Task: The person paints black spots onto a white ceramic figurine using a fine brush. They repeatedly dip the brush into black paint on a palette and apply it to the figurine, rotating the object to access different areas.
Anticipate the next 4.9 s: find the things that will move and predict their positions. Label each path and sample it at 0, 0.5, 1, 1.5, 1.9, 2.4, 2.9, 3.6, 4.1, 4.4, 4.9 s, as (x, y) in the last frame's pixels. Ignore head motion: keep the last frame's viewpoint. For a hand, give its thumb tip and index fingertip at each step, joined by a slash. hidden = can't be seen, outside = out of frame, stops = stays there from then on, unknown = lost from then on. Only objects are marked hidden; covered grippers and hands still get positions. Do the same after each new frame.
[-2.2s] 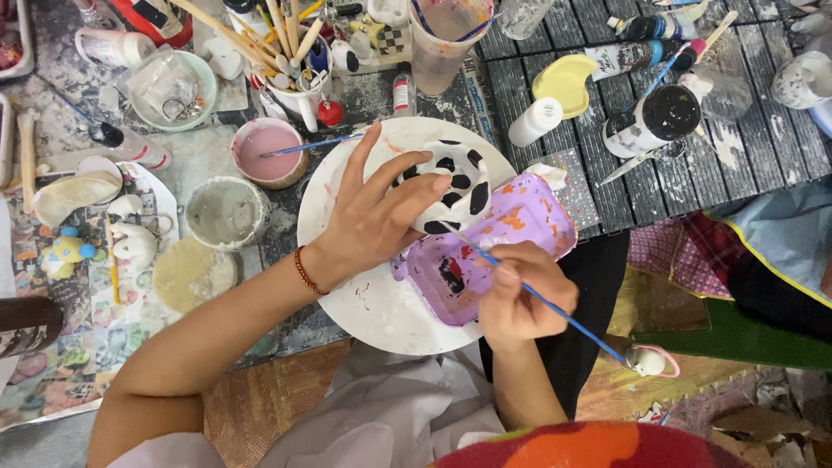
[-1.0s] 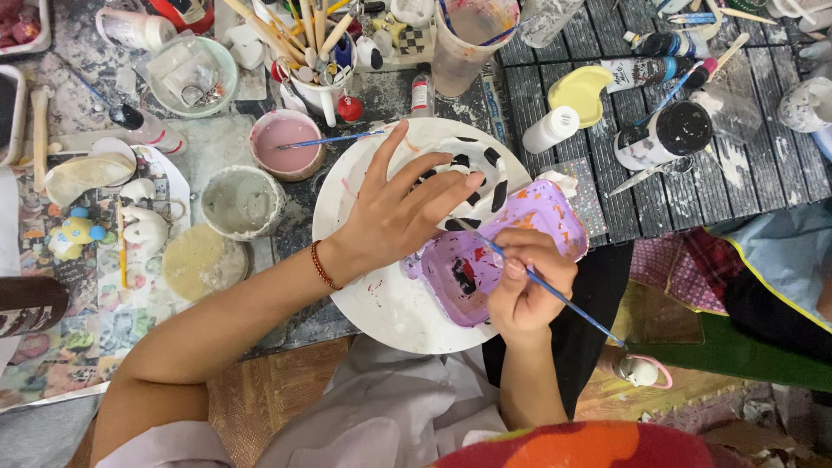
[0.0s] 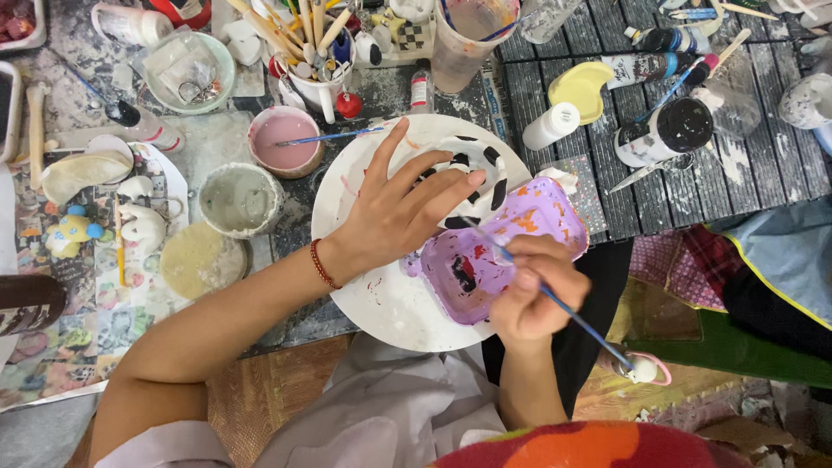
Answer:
white ceramic bowl figurine with black spots: (463, 183) (461, 183) (461, 182) (464, 184) (460, 186) (463, 190) (467, 196) (467, 202) (471, 211) (467, 220) (461, 234)
fine blue paintbrush: (546, 290) (544, 282) (574, 291) (556, 237) (538, 206) (581, 224) (576, 249) (578, 236) (570, 244) (567, 248) (581, 285)
left hand: (443, 198)/(476, 172) (444, 197)/(473, 170) (449, 193)/(472, 169) (434, 212)/(463, 168) (441, 209)/(462, 168) (450, 208)/(469, 195) (451, 218)/(475, 209) (446, 211)/(470, 199) (462, 259)/(459, 196) (459, 263)/(444, 185) (441, 268)/(414, 221)
right hand: (523, 266)/(534, 260) (514, 258)/(528, 253) (550, 273)/(558, 261) (460, 253)/(491, 250) (460, 237)/(500, 232) (482, 250)/(512, 243) (492, 248)/(532, 280) (486, 246)/(532, 263) (486, 251)/(532, 255) (484, 267)/(533, 269) (488, 297)/(502, 295)

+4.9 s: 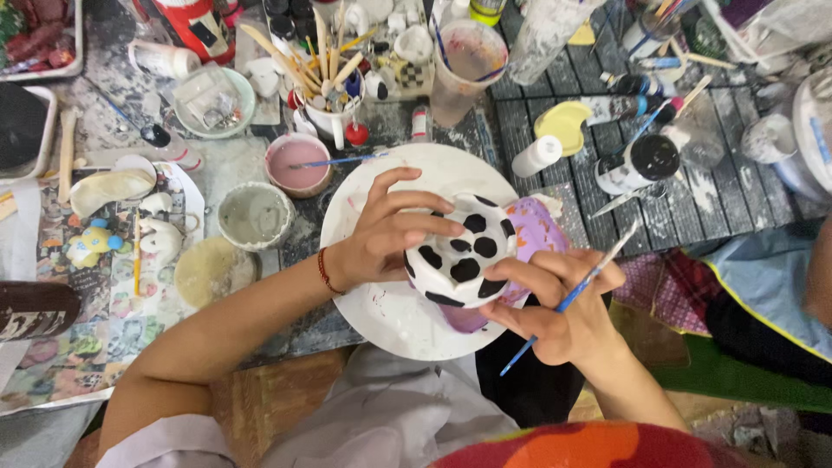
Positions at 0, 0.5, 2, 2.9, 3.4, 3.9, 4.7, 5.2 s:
white ceramic bowl figurine with black spots: (462, 251) (464, 249) (461, 235) (466, 242) (483, 224) (479, 238) (455, 205) (447, 197)
fine blue paintbrush: (569, 299) (580, 299) (575, 262) (580, 295) (604, 305) (599, 309) (637, 263) (589, 243)
left hand: (443, 282)/(423, 233) (438, 272)/(439, 267) (446, 238)/(463, 231) (452, 276)/(470, 277) (462, 266)/(461, 201) (412, 212)/(471, 225) (393, 177)/(450, 184) (384, 169)/(444, 176)
right hand: (485, 312)/(498, 309) (497, 300)/(536, 312) (493, 264)/(538, 272) (491, 272)/(538, 291) (509, 257)/(555, 284) (508, 259)/(556, 290) (626, 256)/(612, 252) (601, 248)/(592, 239)

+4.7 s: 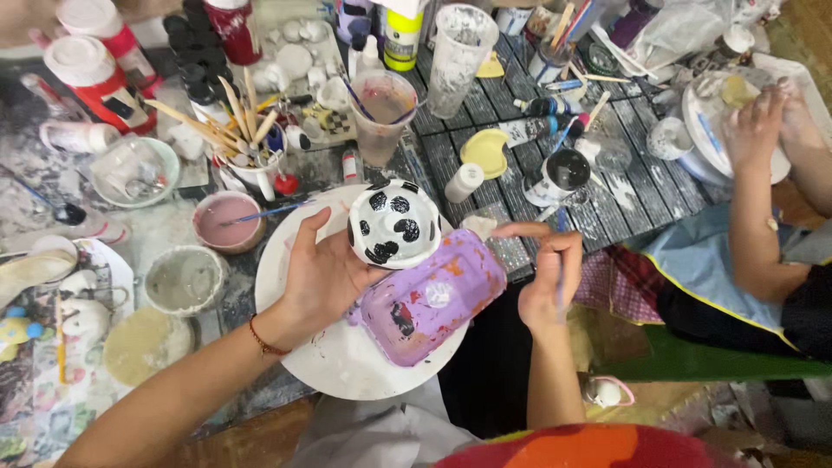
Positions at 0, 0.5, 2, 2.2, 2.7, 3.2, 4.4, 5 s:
fine blue paintbrush: (562, 254) (521, 240) (513, 286) (513, 288) (520, 298) (510, 299) (499, 287) (497, 285)
right hand: (550, 249)/(541, 246) (531, 244)/(524, 237) (505, 282)/(504, 281) (502, 282)/(503, 281) (507, 291)/(509, 287) (505, 306)/(505, 284) (496, 281)/(491, 274) (485, 280)/(482, 273)

